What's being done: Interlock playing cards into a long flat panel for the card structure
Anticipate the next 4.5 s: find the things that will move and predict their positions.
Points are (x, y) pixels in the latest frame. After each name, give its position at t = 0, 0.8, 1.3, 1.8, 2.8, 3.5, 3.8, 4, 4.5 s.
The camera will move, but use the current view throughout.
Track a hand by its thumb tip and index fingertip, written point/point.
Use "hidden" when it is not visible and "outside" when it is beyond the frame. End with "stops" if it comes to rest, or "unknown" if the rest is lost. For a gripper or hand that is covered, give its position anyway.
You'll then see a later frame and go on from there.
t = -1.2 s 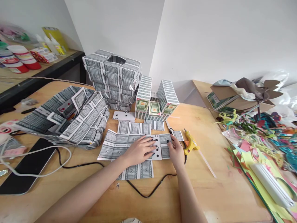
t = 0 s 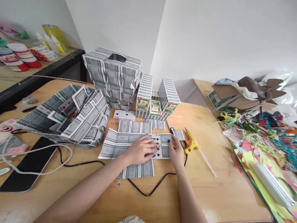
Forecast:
right hand: (170, 141)/(171, 135) (170, 144)/(175, 138) (169, 144)/(175, 139) (168, 142)/(173, 137) (169, 143)/(170, 146) stops

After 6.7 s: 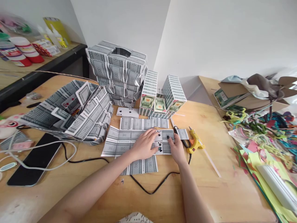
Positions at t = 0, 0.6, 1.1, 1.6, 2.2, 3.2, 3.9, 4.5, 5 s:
short section of joined cards: (168, 142) (168, 141) (168, 140) (167, 141) (163, 140) (156, 136) (158, 139) (157, 139) (159, 143)
left hand: (158, 149)/(161, 135) (159, 149)/(162, 134) (157, 145)/(162, 133) (155, 142)/(160, 135) (148, 136)/(148, 139) (148, 136)/(148, 139) (147, 133)/(152, 127) (148, 137)/(157, 126) (149, 136)/(158, 128)
right hand: (169, 137)/(168, 135) (169, 137)/(170, 129) (169, 137)/(169, 129) (168, 137)/(167, 134) (166, 136)/(166, 138) (158, 137)/(158, 138) (158, 145)/(156, 141) (156, 144)/(156, 147) (158, 148)/(159, 138)

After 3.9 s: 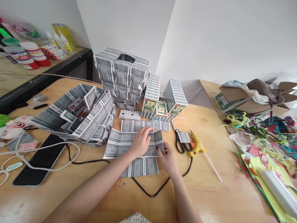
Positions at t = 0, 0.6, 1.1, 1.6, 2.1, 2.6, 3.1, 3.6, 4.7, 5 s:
flat panel of interlocked playing cards: (137, 146) (137, 146) (139, 148) (140, 150) (143, 153) (142, 152) (143, 152) (146, 153) stops
short section of joined cards: (159, 141) (158, 142) (160, 145) (162, 148) (166, 156) (165, 156) (167, 152) (170, 151) stops
small folded card piece: (184, 137) (184, 137) (184, 137) (184, 137) (185, 137) (171, 127) (163, 123) stops
left hand: (149, 136)/(154, 129) (150, 139)/(158, 129) (151, 139)/(160, 131) (143, 136)/(146, 131) (135, 134)/(140, 130) (125, 139)/(129, 135) (121, 152)/(126, 148) (125, 152)/(133, 147) (130, 119)/(132, 120) (131, 119)/(133, 119)
right hand: (159, 148)/(157, 144) (157, 147)/(158, 149) (159, 151)/(161, 141) (161, 154)/(164, 142) (182, 140)/(187, 134) (170, 130)/(173, 126) (161, 126)/(162, 124) (172, 134)/(165, 130) (169, 142)/(168, 137) (169, 142)/(169, 137)

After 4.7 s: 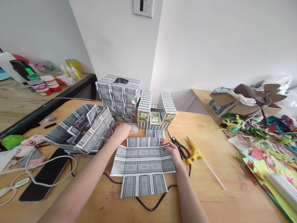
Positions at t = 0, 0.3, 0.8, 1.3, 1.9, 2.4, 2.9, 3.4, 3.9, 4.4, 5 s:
flat panel of interlocked playing cards: (144, 161) (144, 161) (142, 162) (141, 162) (137, 164) (135, 163) stops
short section of joined cards: (167, 159) (167, 159) (165, 160) (164, 162) (161, 160) stops
two of spades playing card: (132, 128) (132, 128) (145, 130) (164, 136) (167, 138) (162, 140) (161, 141) (161, 141) (159, 142) stops
left hand: (128, 131)/(130, 131) (129, 130)/(131, 130) (146, 136)/(149, 137) (152, 139)/(158, 133) (155, 142)/(152, 138) (149, 137)/(150, 136) stops
right hand: (166, 150)/(164, 145) (166, 150)/(165, 145) (166, 144)/(161, 148) (169, 142)/(169, 143) (173, 141)/(173, 141) (166, 143)/(168, 144) (164, 144)/(165, 144) (164, 144)/(165, 145) (163, 145)/(162, 144) (164, 142)/(164, 145) (163, 139)/(162, 143)

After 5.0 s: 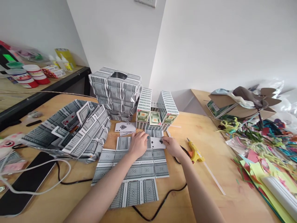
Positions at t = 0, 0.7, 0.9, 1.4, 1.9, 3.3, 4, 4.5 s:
two of spades playing card: (157, 143) (158, 142) (158, 142) (158, 143) (158, 142) (156, 143) (150, 144) (150, 145)
right hand: (163, 141)/(161, 145) (161, 140)/(160, 143) (162, 141)/(161, 144) (161, 140)/(161, 143) (160, 140)/(159, 143) (159, 141)/(158, 145) (143, 161)/(149, 144) (155, 153)/(150, 145)

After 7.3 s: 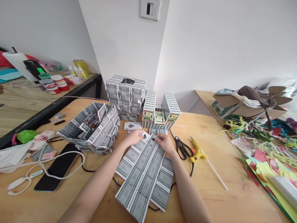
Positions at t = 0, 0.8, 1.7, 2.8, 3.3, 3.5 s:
flat panel of interlocked playing cards: (145, 170) (145, 170) (145, 173) (145, 176) stops
left hand: (144, 137)/(141, 138) (147, 143)/(147, 135) (158, 159)/(157, 153) (156, 163)/(158, 158) (142, 157)/(140, 137) (142, 143)/(141, 141)

